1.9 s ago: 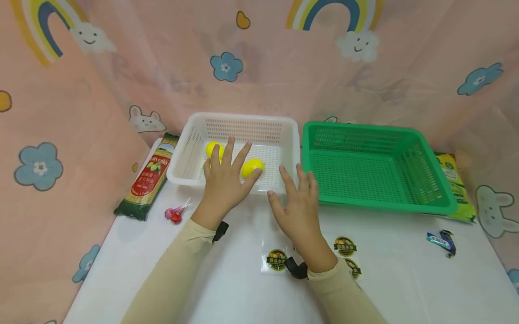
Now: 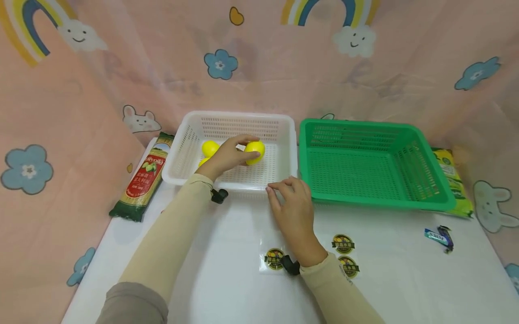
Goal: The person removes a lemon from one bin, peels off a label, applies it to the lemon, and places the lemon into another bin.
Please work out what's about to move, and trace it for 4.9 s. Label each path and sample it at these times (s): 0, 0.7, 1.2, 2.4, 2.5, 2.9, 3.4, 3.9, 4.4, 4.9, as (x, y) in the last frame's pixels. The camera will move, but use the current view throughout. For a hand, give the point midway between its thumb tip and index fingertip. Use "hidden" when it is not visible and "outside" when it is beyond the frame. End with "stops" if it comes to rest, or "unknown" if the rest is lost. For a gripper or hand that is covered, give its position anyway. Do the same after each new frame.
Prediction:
yellow lemon: (254, 152) (253, 193) (240, 237) stops
clear sticker sheet: (308, 256) (308, 256) (308, 256) (308, 256) (308, 256) (313, 255) (315, 256) (312, 247) (300, 229) (299, 229)
round black and gold label: (274, 259) (274, 259) (274, 259) (274, 259) (274, 259) (282, 259) (283, 253) (286, 245) stops
round black and gold label: (301, 245) (301, 245) (301, 245) (301, 245) (301, 245) (304, 246) (305, 246) (311, 233) (302, 219) (302, 220)
left hand: (268, 149) (263, 190) (254, 231) (281, 272) (284, 271) (285, 253) (296, 247) (295, 239) stops
right hand: (276, 188) (277, 188) (276, 188) (298, 235) (295, 245) (299, 244) (298, 244) (306, 237) (304, 239) (304, 242)

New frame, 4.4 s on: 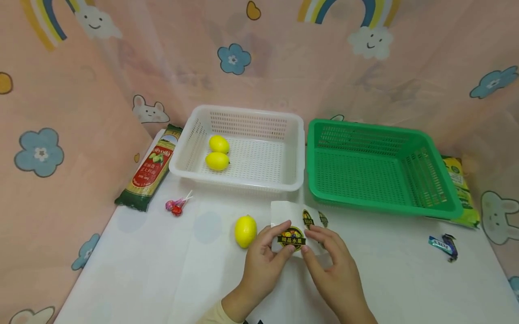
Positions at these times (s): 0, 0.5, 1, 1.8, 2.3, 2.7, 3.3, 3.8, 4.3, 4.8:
yellow lemon: (246, 231) (246, 231) (246, 231) (246, 231) (246, 231) (246, 231) (247, 231) (252, 230) (280, 226) (283, 227)
clear sticker sheet: (306, 229) (305, 228) (310, 231) (318, 247) (328, 257) stops
round black and gold label: (292, 238) (291, 239) (294, 244) (323, 235) (318, 236) (318, 236) (315, 238) (308, 240) (297, 232) (295, 233)
round black and gold label: (308, 219) (308, 220) (312, 222) (320, 237) (327, 248) stops
left hand: (302, 234) (301, 236) (304, 238) (306, 247) (306, 258) (306, 252) (265, 229) (271, 230) (292, 227) (291, 226)
right hand: (309, 239) (309, 242) (312, 245) (338, 237) (334, 237) (334, 238) (332, 238) (323, 241) (315, 232) (312, 232)

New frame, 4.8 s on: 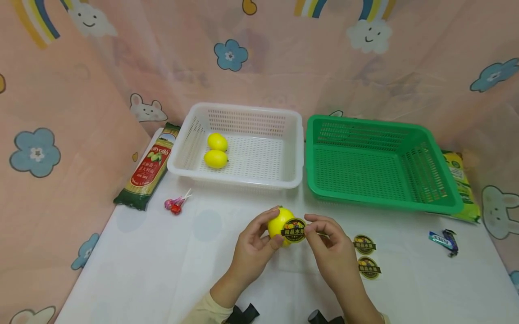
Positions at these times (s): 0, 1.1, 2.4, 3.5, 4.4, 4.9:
round black and gold label: (294, 230) (278, 226) stops
left hand: (289, 224) (276, 217) (276, 216) (280, 220) (286, 226) (287, 227)
right hand: (311, 229) (314, 219) (296, 215) (293, 226) stops

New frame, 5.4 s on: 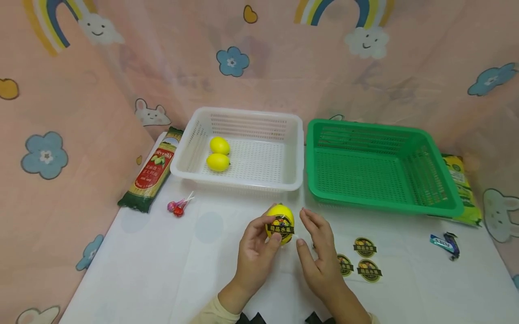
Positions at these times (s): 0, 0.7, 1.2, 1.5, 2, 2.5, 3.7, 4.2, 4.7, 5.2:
yellow lemon: (280, 223) (275, 223) (275, 221) (290, 212) (352, 162) (352, 174) (377, 180) stops
round black and gold label: (281, 228) (276, 229) (276, 227) (289, 215) (355, 161) (354, 172) (399, 182) hidden hidden hidden
left hand: (286, 226) (283, 228) (283, 226) (297, 212) (365, 158) (368, 171) (337, 162) (267, 148) (241, 135) (238, 159)
right hand: (307, 226) (383, 196) (411, 200) (409, 205) (408, 204) (410, 205) (409, 202) (373, 179) (280, 180) (278, 184)

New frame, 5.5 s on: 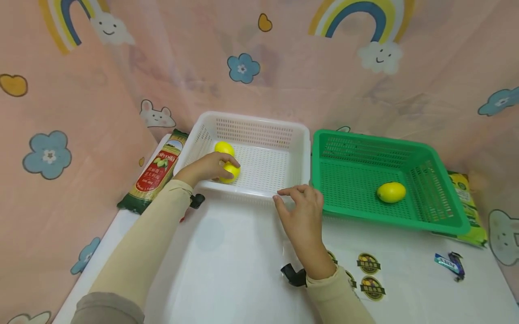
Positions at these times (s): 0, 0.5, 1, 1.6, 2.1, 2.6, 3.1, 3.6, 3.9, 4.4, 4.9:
yellow lemon: (228, 172) (231, 166) (247, 149) (255, 229) (258, 234) (262, 237) (270, 236) stops
clear sticker sheet: (337, 269) (337, 269) (337, 269) (337, 269) (337, 269) (337, 269) (337, 269) (332, 267) (332, 260) (329, 250) (325, 249)
round black and gold label: (331, 259) (331, 259) (331, 259) (331, 259) (331, 259) (331, 259) (331, 259) (327, 258) (325, 252) (325, 244) (322, 243)
left hand: (244, 172) (246, 165) (257, 149) (268, 227) (269, 230) (281, 239) (326, 269) (327, 265) (324, 257) (322, 246) (319, 245)
right hand: (284, 196) (284, 196) (284, 195) (284, 194) (284, 195) (307, 200) (339, 234) (346, 245) (341, 243) (344, 241) (336, 236)

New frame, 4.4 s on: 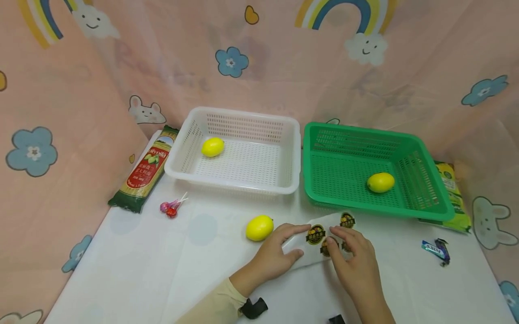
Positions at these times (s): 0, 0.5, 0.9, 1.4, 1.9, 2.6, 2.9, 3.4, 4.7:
yellow lemon: (259, 228) (259, 228) (259, 228) (259, 228) (259, 228) (259, 228) (259, 228) (262, 226) (278, 224)
clear sticker sheet: (320, 240) (316, 239) (315, 238) (314, 239) (316, 240) (325, 256) stops
round black and gold label: (315, 235) (313, 234) (314, 234) (313, 235) (315, 236) (331, 233) (329, 233) (324, 235) (288, 227)
left hand: (314, 238) (310, 236) (310, 235) (309, 235) (309, 234) (322, 248) (297, 229) (277, 228) (284, 220)
right hand: (335, 232) (327, 227) (325, 227) (323, 230) (332, 232) (346, 234) (345, 234) (339, 235) (304, 229)

